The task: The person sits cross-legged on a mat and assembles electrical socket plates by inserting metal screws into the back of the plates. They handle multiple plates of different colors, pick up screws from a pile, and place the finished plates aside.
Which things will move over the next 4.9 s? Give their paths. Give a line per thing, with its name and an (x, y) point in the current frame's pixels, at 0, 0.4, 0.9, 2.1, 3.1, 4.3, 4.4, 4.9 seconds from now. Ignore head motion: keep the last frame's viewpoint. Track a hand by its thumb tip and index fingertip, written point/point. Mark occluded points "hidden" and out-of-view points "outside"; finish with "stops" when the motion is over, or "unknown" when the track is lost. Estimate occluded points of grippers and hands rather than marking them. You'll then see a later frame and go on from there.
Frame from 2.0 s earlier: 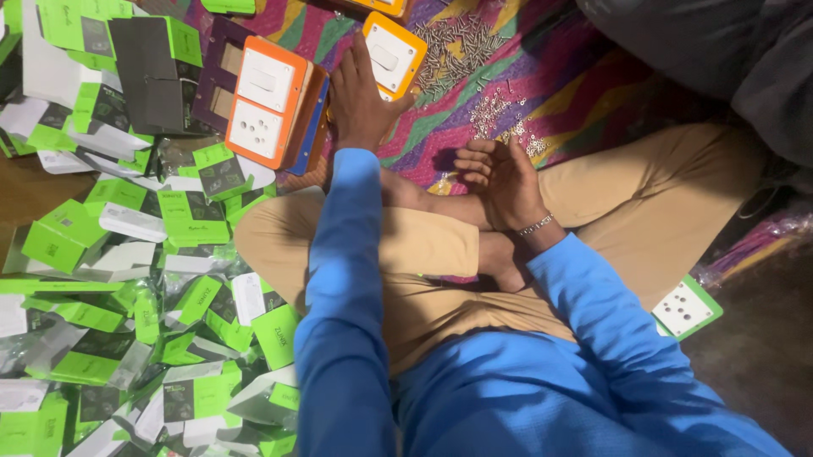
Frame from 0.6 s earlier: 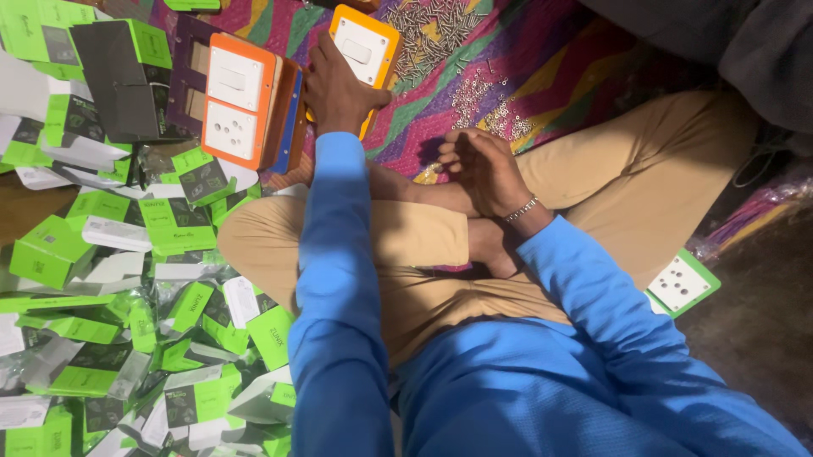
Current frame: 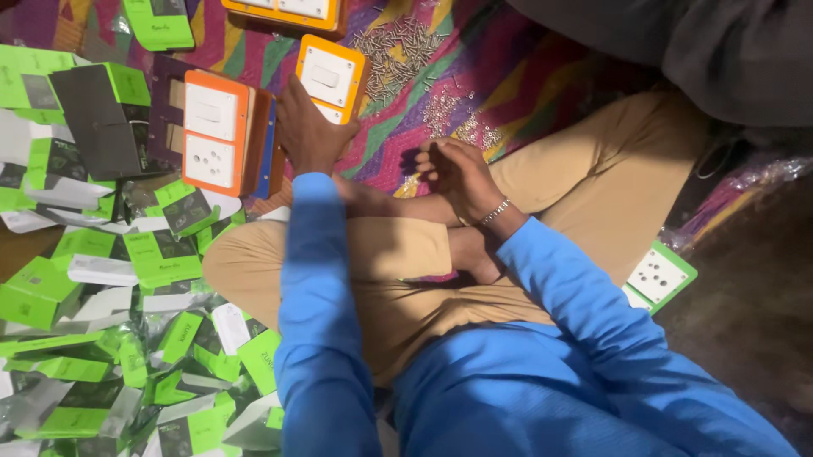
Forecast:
yellow switch and socket box: (325, 88) (330, 79) outside hidden hidden hidden hidden hidden
orange plate with white socket: (213, 133) (213, 133) (213, 133) (225, 116) hidden (389, 127) (398, 134) (416, 136)
open wooden box: (255, 140) (255, 140) hidden (269, 122) hidden (390, 87) (392, 101) hidden
white square switch module: (210, 110) (210, 110) (210, 110) (216, 103) hidden (403, 127) (412, 137) (423, 132)
left hand: (354, 121)/(292, 76) (354, 118)/(286, 53) outside (268, 158)/(175, 123) unknown
right hand: (442, 143)/(427, 147) (437, 150)/(421, 153) (423, 161)/(410, 167) (436, 136)/(428, 142) (431, 144)/(422, 145) (523, 91)/(518, 87) (507, 92)/(508, 87) (426, 60)/(423, 40)

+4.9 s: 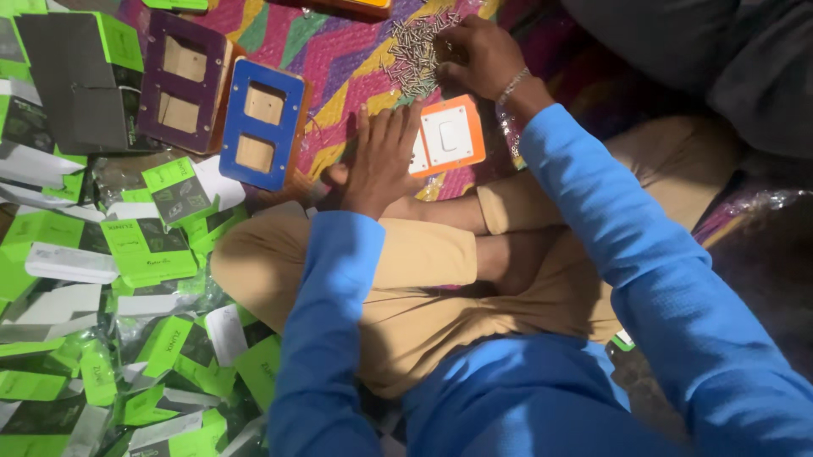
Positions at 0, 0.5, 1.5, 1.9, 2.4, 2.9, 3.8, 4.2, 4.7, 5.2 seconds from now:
orange plate with white socket: (429, 138) (427, 136) (443, 116) (452, 105) (436, 113) (436, 113) (412, 137) (426, 140) (463, 209) (484, 234)
open wooden box: hidden hidden hidden hidden hidden (380, 133) (358, 146) (407, 118) (427, 142) (427, 142)
white square switch module: (447, 135) (449, 132) (452, 120) (455, 117) (446, 90) (243, 102) (254, 149) stops
left hand: (421, 172)/(416, 100) (407, 186)/(385, 102) (425, 161)/(390, 81) (442, 153)/(412, 73) (491, 107)/(447, 44) (255, 101)/(227, 87) (228, 131)/(212, 124) (392, 155)/(368, 139) (446, 211)/(439, 193) (480, 226)/(462, 184)
right hand: (445, 61)/(444, 40) (451, 43)/(454, 36) (471, 144)/(444, 83) (479, 137)/(452, 76) (465, 112)/(456, 37) (513, 122)/(520, 73) (441, 170)/(425, 99) (458, 172)/(451, 101) (511, 208)/(517, 138) (470, 73)/(468, 53)

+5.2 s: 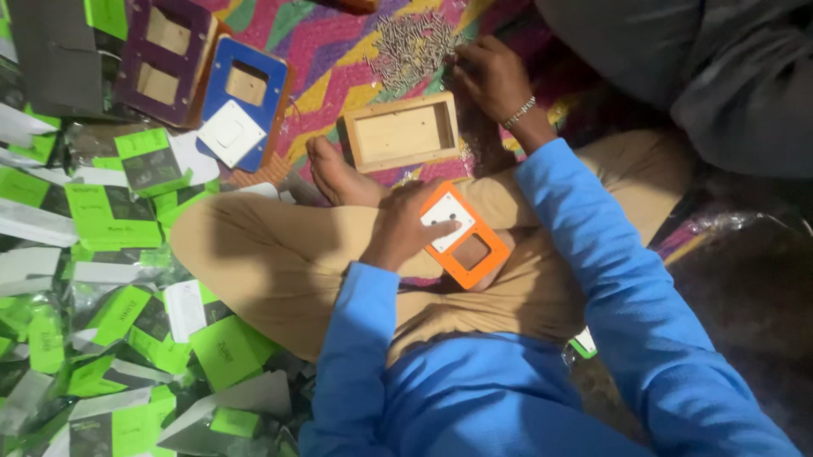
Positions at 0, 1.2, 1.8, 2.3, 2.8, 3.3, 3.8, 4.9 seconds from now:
orange plate with white socket: (460, 235) (471, 241) (469, 248) (466, 250) (459, 242) (459, 236) (458, 237) (380, 191)
small metal screw: hidden hidden (468, 185) (448, 211) hidden hidden hidden hidden
left hand: (456, 225)/(440, 183) (471, 236)/(440, 205) (469, 242)/(442, 211) (471, 240)/(441, 211) (461, 226)/(439, 196) (467, 228)/(439, 197) (467, 228)/(440, 197) (387, 190)/(402, 158)
right hand: (457, 76)/(455, 56) (517, 109)/(519, 118) (474, 188)/(477, 177) (457, 211)/(456, 205) (448, 208)/(446, 198) (445, 204)/(439, 188) (442, 202)/(440, 191) (469, 130)/(467, 127)

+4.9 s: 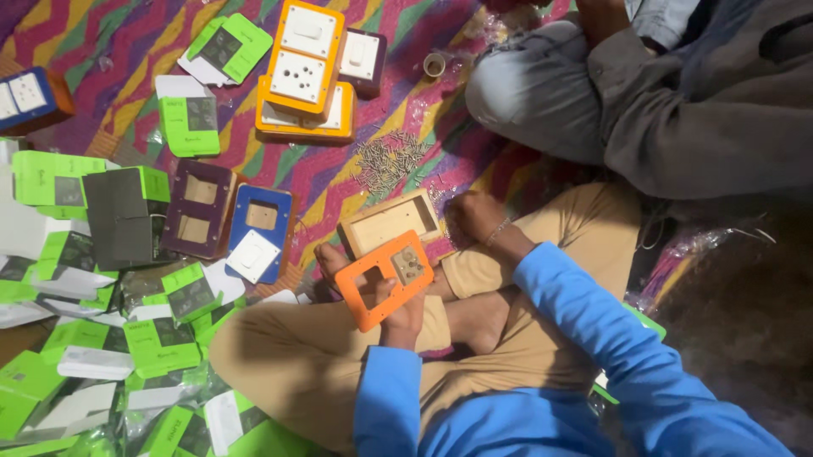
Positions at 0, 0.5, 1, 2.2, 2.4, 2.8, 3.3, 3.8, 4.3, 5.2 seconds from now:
left hand: (390, 278)/(399, 248) (392, 274)/(404, 241) (397, 279)/(422, 247) (381, 272)/(406, 245) (381, 271)/(406, 246) (376, 272)/(398, 246) (371, 275)/(393, 247) (369, 276)/(392, 247) (364, 269)/(396, 240) (377, 276)/(398, 242)
right hand: (452, 213)/(450, 210) (451, 208)/(449, 201) (436, 249)/(432, 242) (430, 254)/(426, 246) (429, 254)/(428, 247) (432, 254)/(420, 245) (435, 268)/(418, 249) (431, 266)/(412, 245) (436, 245)/(407, 244) (438, 238)/(406, 230)

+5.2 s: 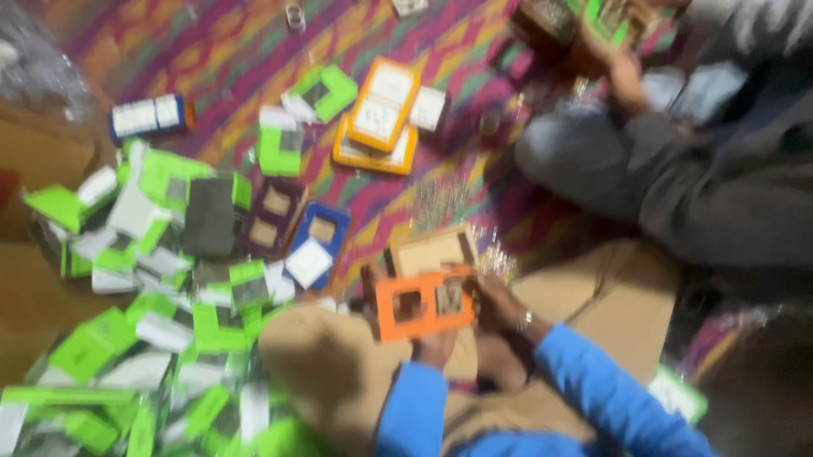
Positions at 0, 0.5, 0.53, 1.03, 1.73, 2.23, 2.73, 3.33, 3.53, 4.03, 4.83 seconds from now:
orange plate with white socket: (426, 302) (415, 312) (412, 312) (490, 326) (485, 318) (460, 284) (463, 285) (461, 284) (461, 282) (467, 283) (486, 278)
left hand: (416, 302)/(439, 275) (389, 299)/(429, 274) (387, 300)/(406, 273) (497, 334)/(450, 285) (466, 318)/(452, 294) (439, 303)/(421, 283) (450, 307)/(424, 287) (449, 306)/(427, 289) (448, 305)/(426, 287) (444, 304)/(424, 281) (488, 321)/(477, 293)
right hand: (478, 276)/(448, 266) (489, 277)/(456, 274) (493, 276)/(459, 273) (456, 207)/(460, 198) (497, 233)/(502, 232) (488, 317)/(486, 312) (476, 314)/(481, 313) (471, 315)/(472, 309) (476, 314)/(475, 308) (475, 308)/(486, 281) (491, 300)/(496, 297)

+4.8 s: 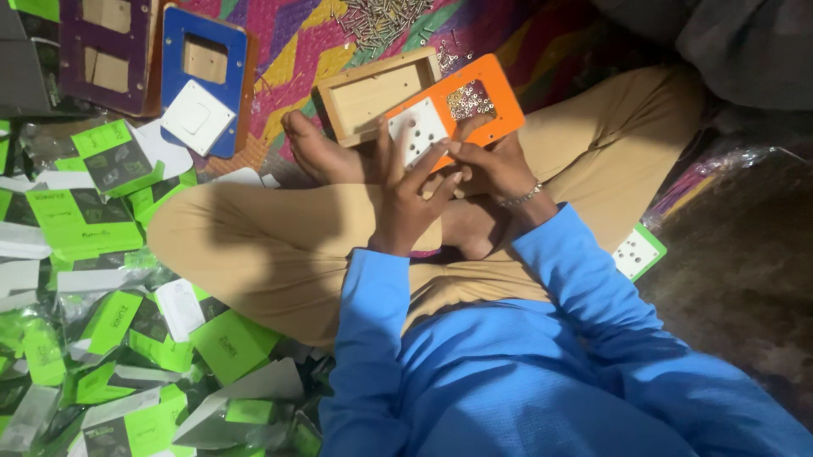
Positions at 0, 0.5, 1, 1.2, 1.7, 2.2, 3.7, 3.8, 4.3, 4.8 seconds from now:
orange plate with white socket: (448, 117) (478, 141) (456, 140) (455, 142) (465, 150) (455, 146) (443, 170) (441, 169) (443, 156) (446, 162)
left hand: (450, 174)/(438, 141) (433, 172)/(433, 154) (423, 158)/(426, 147) (424, 157)/(430, 147) (424, 154)/(428, 152) (420, 148)/(437, 157) (417, 143)/(428, 148) (415, 143)/(427, 146) (409, 148)/(413, 129) (426, 149)/(430, 141)
right hand: (454, 146)/(460, 141) (480, 164)/(464, 152) (501, 75)/(502, 69) (479, 88)/(482, 78) (492, 69)/(491, 64) (480, 60)/(487, 63) (436, 147)/(429, 144) (437, 145)/(429, 142) (440, 134)/(438, 130) (448, 146)/(439, 137)

